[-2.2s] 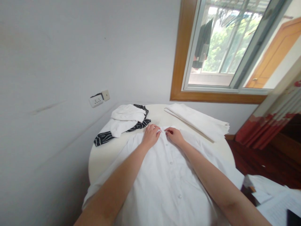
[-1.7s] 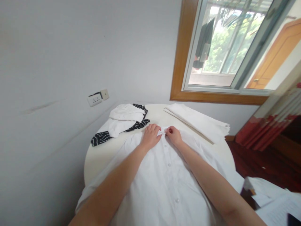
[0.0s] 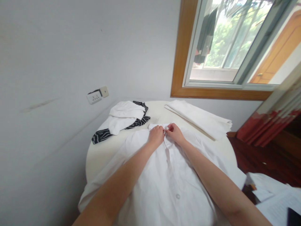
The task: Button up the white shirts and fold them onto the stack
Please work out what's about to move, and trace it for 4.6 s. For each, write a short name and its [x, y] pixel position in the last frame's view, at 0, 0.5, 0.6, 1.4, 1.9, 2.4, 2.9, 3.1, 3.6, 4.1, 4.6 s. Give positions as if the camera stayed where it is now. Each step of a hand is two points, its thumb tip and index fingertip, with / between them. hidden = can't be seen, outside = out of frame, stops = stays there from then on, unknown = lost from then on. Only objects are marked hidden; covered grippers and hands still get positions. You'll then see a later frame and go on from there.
right hand: [166, 130]/[168, 128] [167, 130]/[168, 134] [168, 130]/[168, 134] [169, 131]/[169, 133] [169, 131]/[168, 134] [168, 133]/[167, 134] [167, 133]/[166, 133] [167, 131]/[166, 131] [167, 133]/[164, 132] stops

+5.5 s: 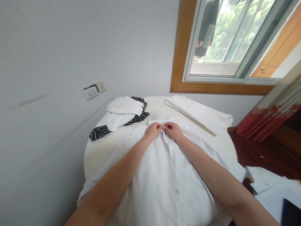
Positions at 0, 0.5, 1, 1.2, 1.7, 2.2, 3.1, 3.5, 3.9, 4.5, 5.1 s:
left hand: [162, 126]/[162, 130] [161, 126]/[162, 129] [160, 126]/[161, 128] [160, 126]/[161, 128] [160, 127]/[161, 129] [161, 127]/[162, 129] [161, 128]/[161, 129] [150, 122]/[149, 120] [149, 122]/[145, 126] [146, 122]/[145, 122] [150, 118]/[148, 122]
right hand: [165, 128]/[162, 128] [165, 125]/[165, 129] [165, 127]/[164, 128] [165, 128]/[164, 129] [165, 128]/[163, 128] [165, 127]/[164, 129] [164, 125]/[165, 129] [176, 118]/[174, 119] [177, 123]/[178, 125] [175, 125]/[175, 124] [175, 116]/[174, 118]

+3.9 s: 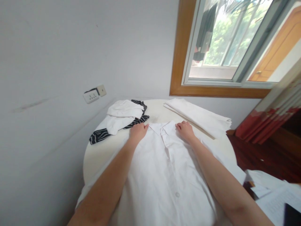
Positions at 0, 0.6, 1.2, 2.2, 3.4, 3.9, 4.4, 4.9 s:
left hand: [148, 124]/[144, 129] [146, 124]/[145, 125] [150, 121]/[148, 124] [155, 132]/[156, 125] [138, 147]/[137, 137] [151, 143]/[152, 134] [156, 133]/[157, 134] [159, 137]/[162, 135]
right hand: [177, 125]/[177, 128] [174, 127]/[175, 126] [174, 119]/[173, 121] [169, 134]/[166, 130] [184, 140]/[183, 132] [169, 145]/[168, 136] [168, 134]/[166, 135] [164, 139]/[165, 136]

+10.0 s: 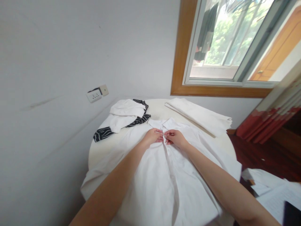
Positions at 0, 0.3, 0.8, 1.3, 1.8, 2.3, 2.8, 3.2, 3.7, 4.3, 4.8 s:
white button-up shirt: [167, 168] [167, 168] [167, 168] [167, 168] [168, 168] [167, 167] [167, 167] [165, 165] [164, 165] [165, 160] [165, 164]
left hand: [164, 135]/[162, 132] [167, 134]/[162, 133] [163, 137]/[162, 133] [164, 136]/[161, 132] [164, 137]/[162, 132] [162, 139]/[161, 134] [152, 130]/[152, 127] [154, 127]/[152, 122] [158, 120]/[159, 120] [162, 121]/[160, 120] [158, 127]/[160, 125]
right hand: [164, 136]/[164, 135] [164, 137]/[164, 136] [164, 138]/[164, 136] [165, 137]/[166, 136] [164, 135]/[164, 137] [164, 133]/[165, 139] [173, 129]/[173, 127] [169, 129]/[172, 123] [166, 132]/[165, 128] [164, 138]/[164, 130] [168, 135]/[165, 131]

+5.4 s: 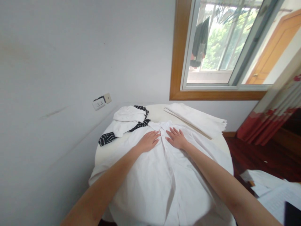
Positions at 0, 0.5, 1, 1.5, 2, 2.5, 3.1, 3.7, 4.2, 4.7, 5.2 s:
left hand: [158, 140]/[161, 135] [160, 143]/[162, 136] [156, 141]/[157, 135] [151, 136]/[149, 130] [153, 136]/[150, 129] [149, 122]/[147, 126] [150, 123]/[149, 123] [153, 124]/[155, 120] [162, 126]/[160, 125] [163, 126]/[164, 124] [163, 132]/[164, 127]
right hand: [166, 138]/[167, 131] [164, 142]/[165, 132] [165, 142]/[166, 134] [171, 132]/[173, 126] [173, 132]/[175, 126] [173, 122]/[173, 123] [171, 121]/[170, 120] [170, 125]/[167, 119] [164, 147]/[161, 139] [167, 141]/[165, 134] [169, 141]/[169, 134]

